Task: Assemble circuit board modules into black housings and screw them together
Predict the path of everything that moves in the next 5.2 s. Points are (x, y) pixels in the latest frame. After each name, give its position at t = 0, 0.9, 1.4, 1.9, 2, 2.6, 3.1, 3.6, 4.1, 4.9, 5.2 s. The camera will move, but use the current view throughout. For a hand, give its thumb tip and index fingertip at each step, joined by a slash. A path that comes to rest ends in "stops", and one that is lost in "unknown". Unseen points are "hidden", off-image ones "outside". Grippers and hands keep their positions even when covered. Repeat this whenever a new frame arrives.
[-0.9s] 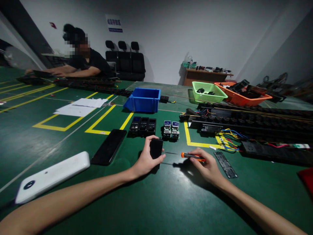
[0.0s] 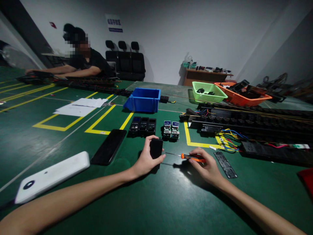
right hand: (191, 160)/(190, 155) (190, 160)/(189, 157) (191, 159)/(188, 153) (191, 160)/(191, 157) (190, 160)/(190, 158) (187, 161)/(186, 160) (187, 160)/(186, 159) (187, 164)/(185, 162) (186, 161)/(182, 159) (187, 162)/(185, 160) (187, 164)/(186, 163)

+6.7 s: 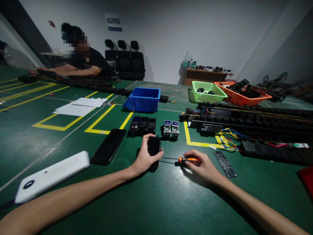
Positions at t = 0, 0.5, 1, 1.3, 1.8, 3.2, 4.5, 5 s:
black module housing: (154, 147) (154, 147) (154, 147) (154, 147) (154, 147) (163, 163) (157, 156) (158, 156)
orange-handled screwdriver: (184, 159) (184, 160) (184, 160) (184, 160) (184, 160) (179, 160) (190, 163) (191, 162)
left hand: (163, 152)/(155, 138) (164, 153)/(155, 138) (163, 153)/(155, 138) (164, 153)/(155, 139) (164, 153)/(156, 138) (173, 170)/(167, 150) (167, 163)/(160, 142) (168, 164)/(161, 140)
right hand: (186, 162)/(184, 158) (186, 162)/(184, 160) (185, 165)/(184, 161) (185, 164)/(184, 161) (187, 163)/(185, 162) (172, 191)/(171, 151) (191, 168)/(188, 164) (191, 167)/(187, 163)

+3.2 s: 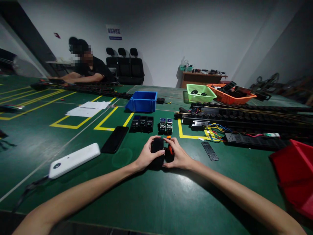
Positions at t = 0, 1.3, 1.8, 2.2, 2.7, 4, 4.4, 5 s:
black module housing: (157, 147) (153, 142) (154, 142) (154, 142) (153, 142) (153, 141) (142, 132) (126, 117)
orange-handled screwdriver: (170, 145) (179, 148) (179, 147) (180, 147) (179, 146) (180, 144) stops
left hand: (165, 151)/(161, 138) (160, 147)/(155, 133) (161, 148)/(156, 131) (160, 148)/(156, 131) (161, 147)/(155, 130) (160, 146)/(155, 130) (149, 136)/(144, 121) (129, 116)/(128, 110)
right hand: (164, 167)/(163, 138) (179, 151)/(177, 149) (179, 150)/(177, 149) (179, 150)/(177, 149) (179, 148)/(178, 144) (181, 143)/(182, 143) stops

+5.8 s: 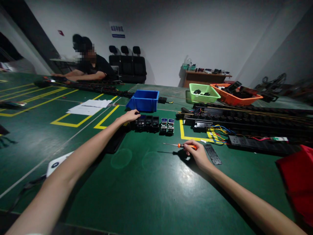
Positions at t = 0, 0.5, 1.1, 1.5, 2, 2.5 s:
left hand: (140, 116)/(139, 113) (136, 117)/(134, 112) (126, 135)/(120, 125) (127, 133)/(119, 123) stops

